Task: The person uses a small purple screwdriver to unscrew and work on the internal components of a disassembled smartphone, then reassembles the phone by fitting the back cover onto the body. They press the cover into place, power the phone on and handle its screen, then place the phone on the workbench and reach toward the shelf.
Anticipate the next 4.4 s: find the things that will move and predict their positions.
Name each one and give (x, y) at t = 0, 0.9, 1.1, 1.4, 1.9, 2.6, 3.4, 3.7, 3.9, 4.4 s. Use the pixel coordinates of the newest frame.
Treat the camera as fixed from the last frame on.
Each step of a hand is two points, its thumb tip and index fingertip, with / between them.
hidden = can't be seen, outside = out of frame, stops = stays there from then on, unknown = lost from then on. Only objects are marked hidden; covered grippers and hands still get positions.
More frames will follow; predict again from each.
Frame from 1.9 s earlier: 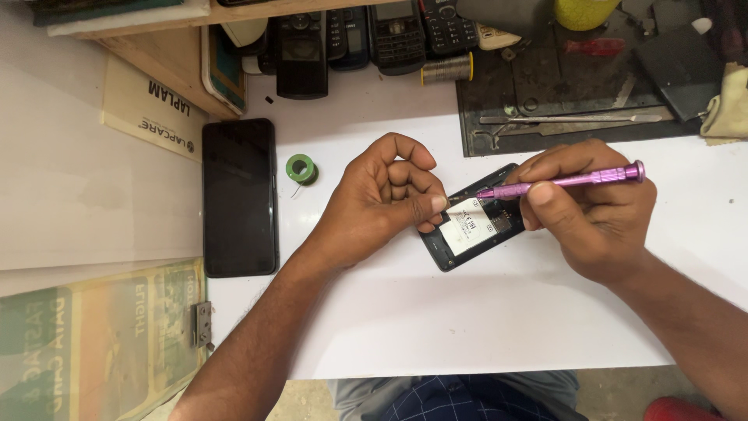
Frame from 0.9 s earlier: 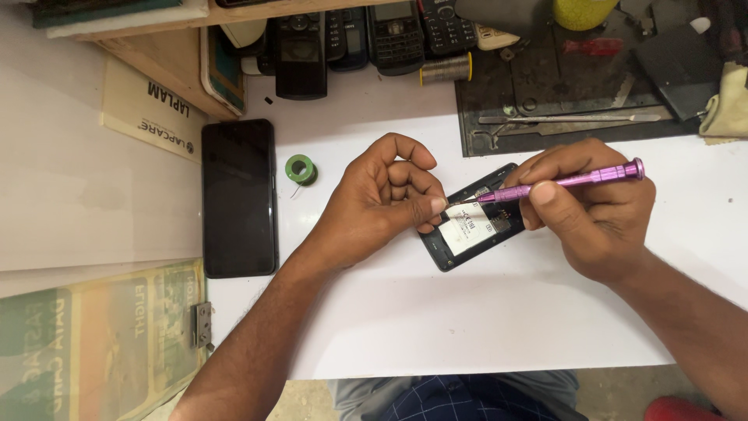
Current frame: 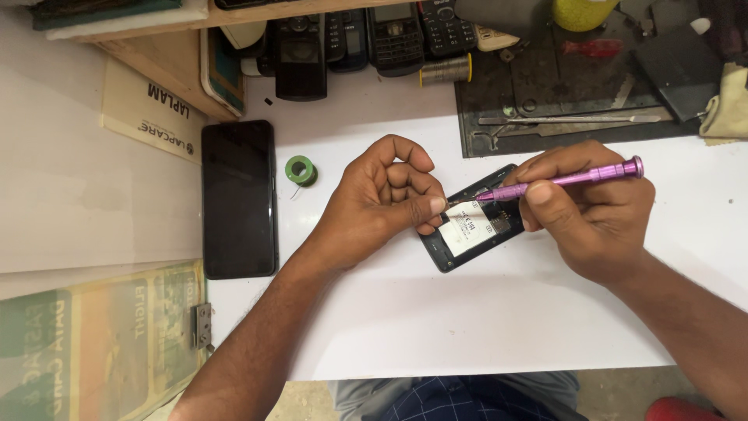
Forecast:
purple screwdriver: (554, 182) (563, 177) (573, 178) (570, 182) (493, 200) (472, 204) (463, 210) (443, 220) (436, 227) (436, 228)
black smartphone with open back and white label: (475, 221) (475, 221) (475, 221) (481, 220) (471, 233) (468, 234) (467, 242) (460, 257) (453, 268) (476, 286)
left hand: (440, 197)/(429, 170) (442, 193)/(435, 167) (428, 194)/(427, 173) (442, 274)/(452, 190) (430, 268)/(429, 176) (433, 266)/(424, 171) (415, 243)/(419, 207) (414, 257)/(410, 219) (421, 258)/(411, 228) (432, 260)/(424, 243)
right hand: (538, 188)/(531, 181) (550, 183)/(542, 180) (557, 180)/(548, 180) (554, 182)/(547, 181) (464, 203)/(476, 201) (446, 207)/(460, 207) (432, 216)/(449, 211) (422, 239)/(430, 221) (411, 243)/(431, 230) (423, 265)/(448, 219)

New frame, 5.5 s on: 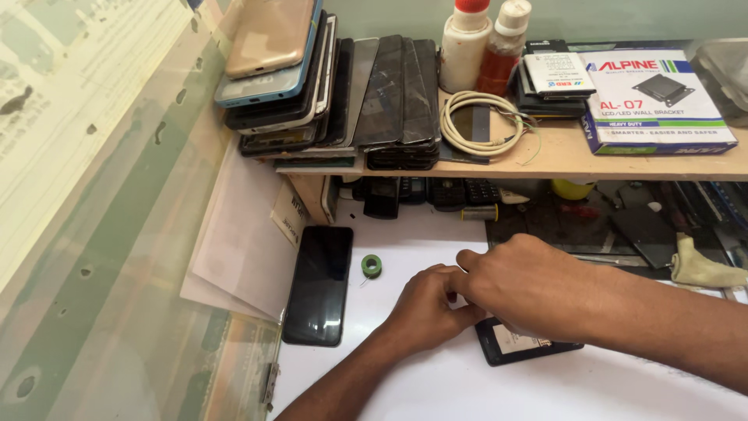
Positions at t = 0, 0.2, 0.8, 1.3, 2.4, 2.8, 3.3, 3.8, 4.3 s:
purple screwdriver: hidden hidden hidden hidden hidden hidden (520, 248) (542, 239) (532, 218)
black smartphone with open back and white label: (524, 338) (519, 337) (497, 332) (470, 325) (467, 318) (471, 317) (534, 323) (505, 306) (492, 269)
left hand: (489, 318)/(474, 307) (482, 346)/(469, 307) (468, 337)/(444, 327) (537, 408)/(533, 363) (555, 396)/(542, 323) (556, 396)/(551, 317) (536, 358)/(503, 305) (519, 329)/(486, 303) (506, 257)/(511, 247)
right hand: (500, 302)/(465, 281) (490, 299)/(463, 284) (483, 295)/(469, 294) (480, 302)/(473, 291) (488, 297)/(490, 294) (482, 300)/(476, 293) (518, 262)/(514, 252) (538, 253)/(533, 240) (540, 241)/(527, 233)

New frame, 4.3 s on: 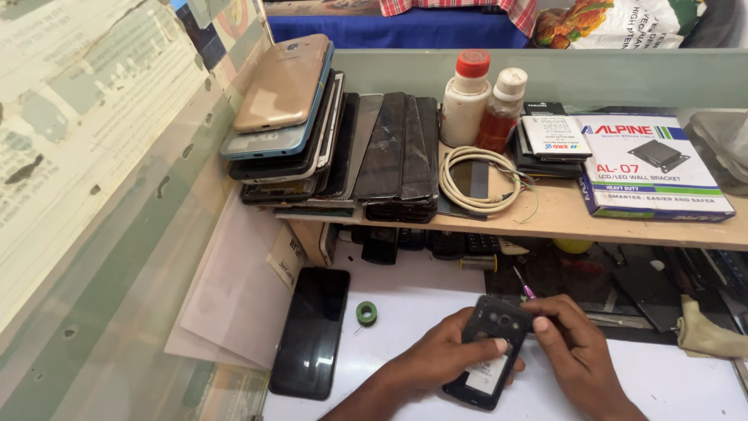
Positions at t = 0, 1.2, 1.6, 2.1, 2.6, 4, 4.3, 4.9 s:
purple screwdriver: (532, 296) (509, 314) (553, 330) (581, 357) (547, 349) (539, 374) (537, 373) (540, 352)
black smartphone with open back and white label: (487, 352) (463, 332) (465, 337) (478, 340) (470, 336) (475, 360) (473, 359) (474, 351)
left hand: (502, 344)/(509, 328) (463, 294)/(489, 316) (470, 298)/(496, 325) (485, 300)/(511, 326) (476, 300)/(496, 328) (490, 339)/(499, 359) (487, 338)/(497, 358) (482, 330)/(490, 338)
right hand: (540, 323)/(526, 312) (496, 365)/(504, 292) (525, 331)/(536, 309) (549, 326)/(527, 321) (517, 329)/(508, 334) (510, 360)/(508, 363) (507, 359)/(504, 363) (521, 345)/(514, 329)

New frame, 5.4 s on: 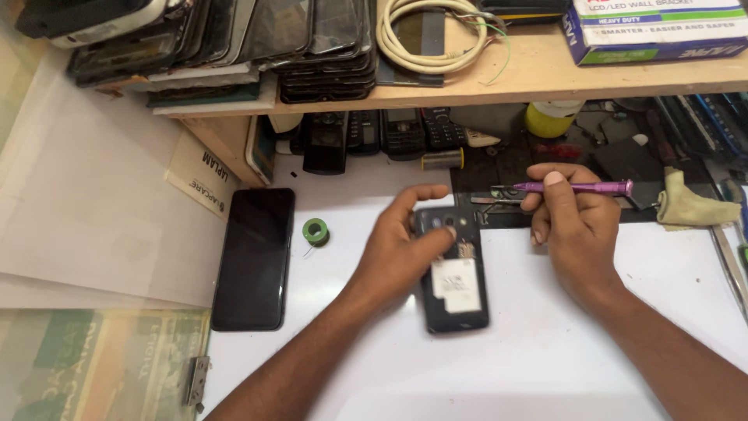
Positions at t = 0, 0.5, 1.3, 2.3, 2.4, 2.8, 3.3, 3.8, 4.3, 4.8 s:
purple screwdriver: (567, 187) (578, 179) (572, 176) (512, 204) (511, 209) (545, 186) (574, 187) (531, 210) (528, 215) (525, 239)
black smartphone with open back and white label: (451, 270) (492, 304) (493, 281) (494, 289) (494, 289) (494, 289) (494, 289) (505, 292) (508, 307) (500, 321)
yellow spool of solder wire: (443, 159) (443, 159) (443, 159) (451, 173) (447, 188) (405, 176) (390, 171) (387, 179) stops
left hand: (450, 234)/(447, 192) (462, 296)/(461, 251) (460, 286)/(446, 255) (441, 214)/(430, 190) (438, 210)/(424, 191) (410, 190)/(409, 179) (420, 212)/(421, 194) (505, 338)/(495, 265) (514, 351)/(512, 274) (506, 338)/(514, 294)
right hand: (553, 175)/(531, 177) (562, 168)/(547, 169) (562, 166)/(550, 166) (497, 209)/(488, 183) (499, 211)/(485, 191) (537, 184)/(524, 171) (554, 182)/(551, 168) (521, 220)/(510, 196) (525, 230)/(508, 205) (528, 250)/(517, 233)

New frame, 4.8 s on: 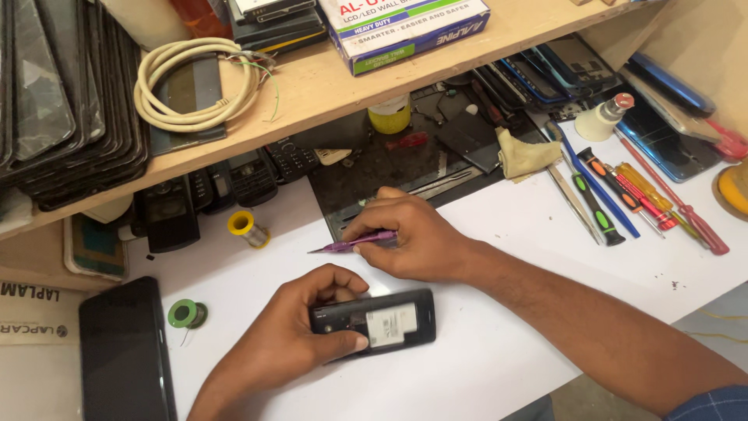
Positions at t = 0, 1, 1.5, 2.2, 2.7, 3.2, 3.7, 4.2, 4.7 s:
black smartphone with open back and white label: (374, 324) (358, 280) (340, 255) (333, 226) (337, 232) (337, 246) (336, 243) (334, 249) (326, 263)
left hand: (365, 345)/(366, 297) (307, 263)/(314, 237) (271, 238)/(291, 223) (282, 233)/(303, 231) (285, 237)/(304, 233) (290, 239)/(302, 226) (289, 237)/(305, 220) (289, 245)/(298, 214) (284, 254)/(294, 224)
right hand: (363, 251)/(348, 239) (357, 202)/(358, 201) (344, 201)/(347, 214) (347, 207)/(349, 218) (348, 210)/(353, 226) (346, 223)/(357, 239) (342, 223)/(357, 240) (336, 248)/(354, 247) (327, 283)/(340, 263)

